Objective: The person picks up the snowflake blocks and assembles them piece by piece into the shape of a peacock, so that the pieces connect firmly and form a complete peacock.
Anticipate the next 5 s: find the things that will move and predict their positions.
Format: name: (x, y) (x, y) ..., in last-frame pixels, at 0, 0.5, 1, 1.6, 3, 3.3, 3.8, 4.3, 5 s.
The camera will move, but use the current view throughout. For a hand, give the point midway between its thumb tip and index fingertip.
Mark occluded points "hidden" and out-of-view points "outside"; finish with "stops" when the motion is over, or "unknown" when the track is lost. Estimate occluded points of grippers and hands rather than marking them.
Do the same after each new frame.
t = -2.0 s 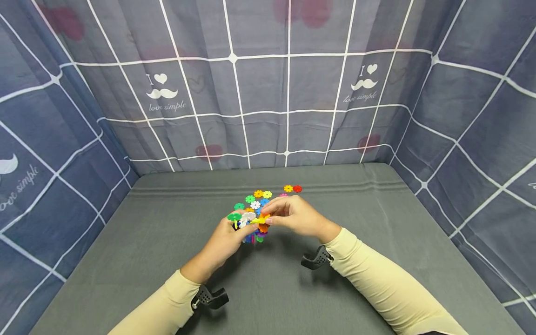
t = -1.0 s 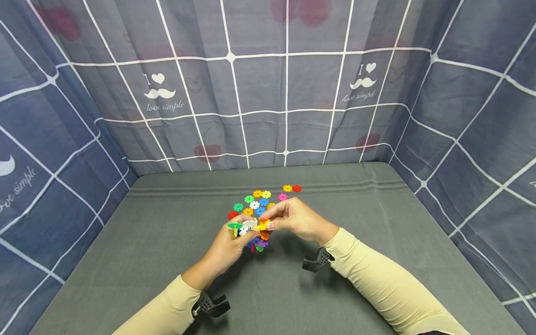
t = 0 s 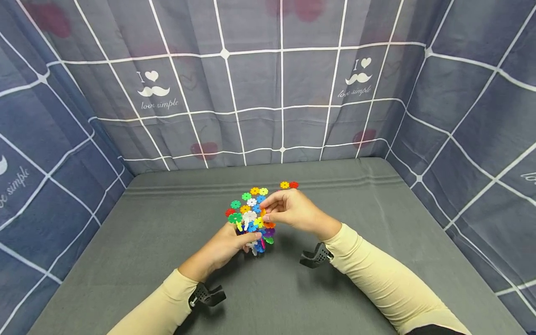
multicolored snowflake block assembly: (252, 231) (241, 216) (237, 216) (243, 223) (251, 228) (250, 232) (250, 234) (252, 237) (250, 232)
orange snowflake block: hidden hidden (267, 204) (275, 212) (259, 211) (257, 217) (257, 219) (257, 220) (260, 217)
left hand: (260, 233) (244, 215) (239, 215) (244, 216) (244, 214) (245, 219) stops
right hand: (259, 216) (261, 200) (269, 209) (270, 217) (256, 215) (256, 219) (255, 222) (255, 223) (258, 213)

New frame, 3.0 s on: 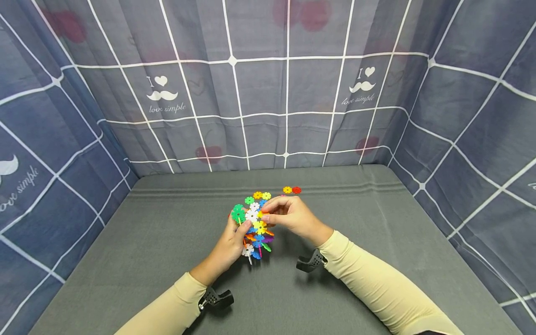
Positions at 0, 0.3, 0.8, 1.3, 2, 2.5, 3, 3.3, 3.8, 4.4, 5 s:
blue snowflake block: (260, 212) (260, 212) (260, 212) (260, 212) (260, 212) (260, 212) (261, 213) (265, 212) (273, 210) (265, 217) (264, 226)
left hand: (247, 218) (249, 223) (250, 224) (253, 225) (250, 223) (250, 223) (253, 225) (251, 227) (253, 226) (254, 228) (255, 232)
right hand: (260, 218) (259, 223) (259, 225) (259, 227) (262, 217) (270, 219) (262, 225) (268, 229) (269, 211) (265, 219) (264, 228)

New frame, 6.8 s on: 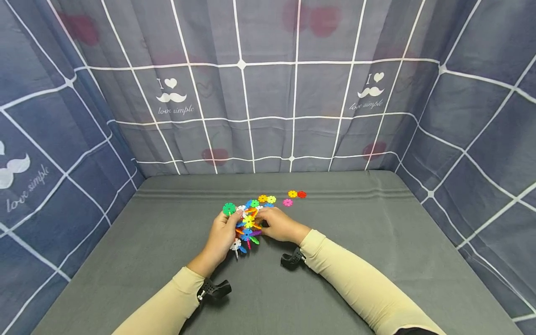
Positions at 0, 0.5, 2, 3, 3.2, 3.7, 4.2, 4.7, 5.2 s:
multicolored snowflake block assembly: (244, 228) (248, 231) (255, 234) (242, 225) (238, 221) (237, 218) (247, 225) (260, 239) (261, 238)
pale yellow snowflake block: hidden hidden (263, 224) (242, 198) (234, 193) (230, 191) (246, 198) hidden hidden
green snowflake block: hidden hidden hidden hidden hidden (249, 242) (271, 201) (261, 210) (259, 217)
left hand: (239, 215) (245, 218) (253, 233) (230, 205) (221, 200) (220, 197) (234, 207) (250, 222) (251, 223)
right hand: (255, 229) (260, 231) (262, 228) (256, 220) (250, 230) (250, 242) (271, 204) (263, 211) (260, 219)

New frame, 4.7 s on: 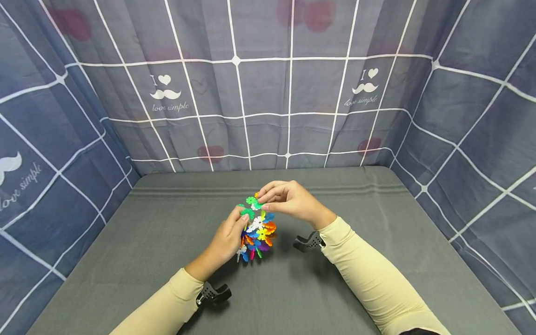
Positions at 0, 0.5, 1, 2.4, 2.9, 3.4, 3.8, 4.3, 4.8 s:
multicolored snowflake block assembly: (256, 234) (257, 234) (257, 233) (244, 221) (244, 222) (247, 226) (254, 234) (257, 239) (257, 238)
green snowflake block: (257, 206) (255, 212) (255, 212) (236, 196) hidden hidden hidden hidden hidden
orange snowflake block: hidden hidden hidden hidden hidden (268, 210) (266, 195) (260, 209) (263, 210)
left hand: (246, 218) (247, 219) (249, 220) (229, 207) (231, 206) (233, 210) (246, 216) (253, 222) (255, 221)
right hand: (259, 207) (256, 215) (256, 216) (260, 209) (259, 225) (263, 211) (265, 195) (259, 212) (260, 213)

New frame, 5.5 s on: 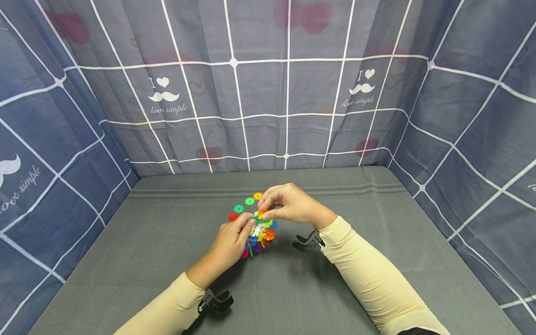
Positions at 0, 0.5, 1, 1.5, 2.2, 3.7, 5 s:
multicolored snowflake block assembly: (259, 236) (259, 236) (251, 218) (257, 209) (287, 215) (329, 223) (317, 223)
orange snowflake block: (260, 215) (256, 209) (231, 195) (230, 194) hidden hidden hidden
left hand: (253, 223) (251, 219) (230, 207) (233, 203) (261, 208) (303, 220) (230, 205)
right hand: (258, 218) (253, 213) (267, 199) (255, 258) (274, 266) (331, 224) (316, 195)

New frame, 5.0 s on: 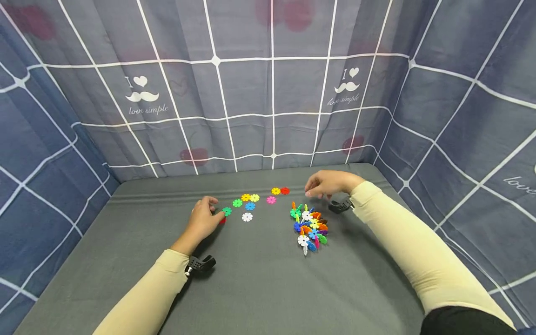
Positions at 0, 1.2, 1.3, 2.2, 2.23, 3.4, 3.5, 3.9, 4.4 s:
red snowflake block: (222, 221) (222, 215) (225, 209) (253, 214) (253, 213) (258, 223) (259, 225) (278, 197) (299, 189)
red snowflake block: (285, 191) (272, 186) (268, 189) (262, 215) (263, 213) (261, 230) (261, 233) (276, 206) (293, 193)
left hand: (218, 208) (219, 218) (223, 213) (250, 216) (250, 216) (253, 222) (255, 224) (260, 201) (277, 189)
right hand: (304, 195) (272, 187) (266, 190) (262, 213) (262, 212) (259, 225) (260, 231) (277, 208) (295, 194)

